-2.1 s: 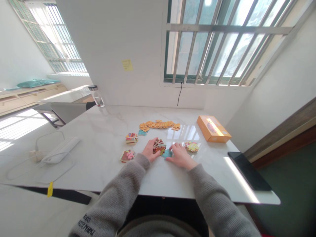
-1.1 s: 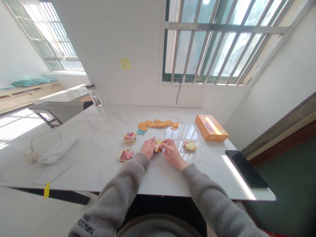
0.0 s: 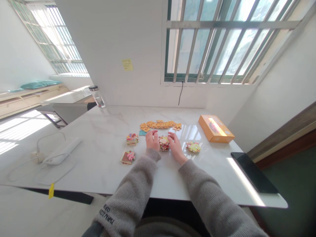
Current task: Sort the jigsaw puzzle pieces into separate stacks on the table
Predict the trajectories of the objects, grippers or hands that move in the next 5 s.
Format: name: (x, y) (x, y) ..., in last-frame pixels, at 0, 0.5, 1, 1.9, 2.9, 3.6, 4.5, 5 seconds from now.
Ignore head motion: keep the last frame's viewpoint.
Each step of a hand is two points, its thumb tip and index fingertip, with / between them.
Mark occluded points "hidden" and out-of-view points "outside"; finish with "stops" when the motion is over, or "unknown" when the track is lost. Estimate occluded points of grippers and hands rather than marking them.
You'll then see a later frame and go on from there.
striped puzzle piece with teal back: (142, 133) (142, 133) (146, 133) (162, 133) (161, 137) (162, 136) (171, 132) (167, 138)
left hand: (155, 133)/(157, 132) (146, 135)/(142, 129) (146, 136)/(145, 132) (160, 139)/(159, 135) (158, 139)/(157, 138) (159, 137)/(157, 139) (164, 136)/(164, 135) (163, 147)/(166, 139)
right hand: (169, 138)/(168, 133) (169, 139)/(169, 134) (169, 139)/(170, 133) (173, 138)/(170, 131) (164, 144)/(163, 137) (168, 144)/(162, 138) (173, 140)/(177, 128) (171, 145)/(171, 131)

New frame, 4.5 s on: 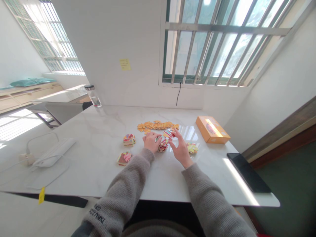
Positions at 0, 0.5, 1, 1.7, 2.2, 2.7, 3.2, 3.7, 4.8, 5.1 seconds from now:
striped puzzle piece with teal back: (168, 134) (165, 139) (165, 142) (189, 146) (188, 147) (192, 147) stops
mint green and red puzzle piece: hidden hidden hidden (162, 140) (163, 141) (165, 142) (170, 147) (169, 147) (123, 158) (124, 158)
left hand: (162, 137)/(162, 136) (161, 148)/(163, 141) (162, 149)/(160, 149) (155, 142)/(157, 141) (158, 145)/(159, 140) (160, 146)/(160, 144) (167, 152)/(169, 147) (166, 154)/(169, 148) (116, 163)/(115, 160) (117, 164)/(119, 160)
right hand: (170, 141)/(175, 129) (169, 147)/(169, 133) (169, 150)/(168, 139) (195, 150)/(192, 148) (187, 149)/(183, 147) (171, 142)/(170, 136) (173, 142)/(174, 139) (172, 143)/(173, 144) (171, 148)/(168, 147) (171, 148)/(167, 147)

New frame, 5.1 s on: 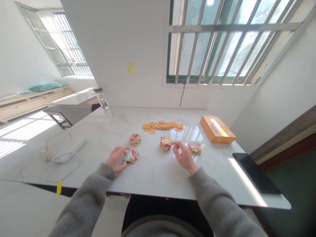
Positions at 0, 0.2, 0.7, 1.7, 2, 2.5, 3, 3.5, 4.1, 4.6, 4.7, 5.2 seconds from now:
yellow and cream puzzle piece: (166, 140) (166, 140) (166, 140) (169, 143) (170, 143) (171, 145) (160, 146) (135, 137) stops
left hand: (124, 161)/(126, 157) (136, 156)/(139, 154) (164, 146)/(165, 141) (164, 145)/(164, 143) (164, 146)/(164, 145) (167, 151)/(165, 147) (153, 150)/(151, 148) (130, 139)/(126, 139) (130, 140)/(129, 138) (163, 144)/(162, 138) (167, 144)/(164, 138) (164, 146)/(164, 143)
right hand: (175, 147)/(172, 145) (175, 145)/(172, 144) (170, 144)/(170, 142) (170, 148)/(171, 140) (170, 148)/(172, 138) (170, 150)/(171, 140) (179, 144)/(178, 137) (175, 145)/(174, 138) (176, 145)/(174, 138) (176, 146)/(171, 142) (176, 146)/(172, 142) (177, 145)/(174, 140)

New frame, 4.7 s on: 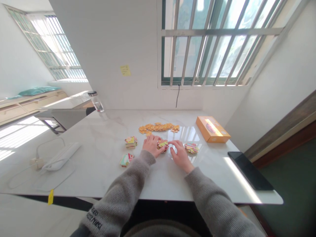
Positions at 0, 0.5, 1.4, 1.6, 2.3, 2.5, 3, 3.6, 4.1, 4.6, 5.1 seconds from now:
yellow and orange puzzle piece: (162, 144) (163, 145) (168, 146) (167, 146) (189, 146) stops
pink and red puzzle piece: hidden hidden hidden hidden (163, 143) (163, 143) (163, 143) (163, 144) (166, 145) (171, 147) (167, 146)
left hand: (164, 146)/(160, 140) (161, 148)/(160, 145) (166, 155)/(166, 148) (164, 154)/(164, 149) (157, 146)/(159, 143) (157, 146)/(159, 144) (156, 147)/(158, 144) (157, 148)/(159, 145) (162, 149)/(163, 147) (165, 155)/(168, 150) (165, 153)/(163, 151)
right hand: (172, 148)/(168, 144) (173, 147)/(170, 142) (172, 144)/(171, 143) (169, 153)/(168, 144) (194, 149)/(192, 144) (193, 149)/(191, 144) (166, 148)/(165, 144) (167, 147)/(165, 144) (172, 149)/(168, 142) (173, 145)/(172, 138) (171, 151)/(170, 145)

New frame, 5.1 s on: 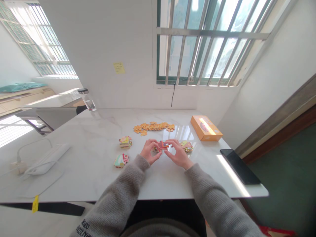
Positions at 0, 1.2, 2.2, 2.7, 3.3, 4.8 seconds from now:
pink and red puzzle piece: (163, 145) (186, 144) (186, 144) (186, 144) hidden hidden
multicolored patterned puzzle piece: hidden (158, 144) (163, 145) (163, 149) (187, 145) (187, 145)
left hand: (160, 152)/(159, 151) (154, 148)/(157, 143) (156, 150)/(157, 147) (158, 152)/(159, 144) (154, 148)/(157, 143) (157, 145)/(154, 142)
right hand: (166, 150)/(165, 144) (190, 146)/(187, 144) (166, 148)/(166, 139) (167, 152)/(166, 146) (186, 146)/(189, 144) (162, 152)/(163, 141)

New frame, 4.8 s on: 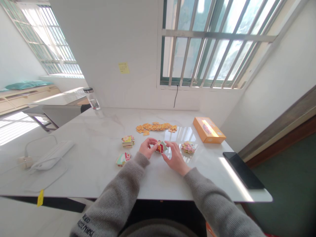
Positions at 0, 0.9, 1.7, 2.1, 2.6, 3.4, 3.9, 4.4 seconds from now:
red, orange and white puzzle piece: (160, 147) (164, 145) (126, 138) stops
crimson and white puzzle piece: hidden hidden (159, 144) (159, 144) (159, 144) (166, 155) (167, 148) (166, 150)
left hand: (159, 145)/(157, 142) (158, 153)/(160, 149) (122, 143)/(120, 143) (122, 144)/(121, 143) (155, 147)/(154, 143) (162, 156)/(164, 153) (164, 156)/(166, 149) (160, 156)/(163, 152)
right hand: (165, 152)/(165, 141) (171, 145)/(172, 137) (173, 146)/(171, 141) (172, 148)/(169, 142) (168, 151)/(163, 147) (169, 148)/(167, 142) stops

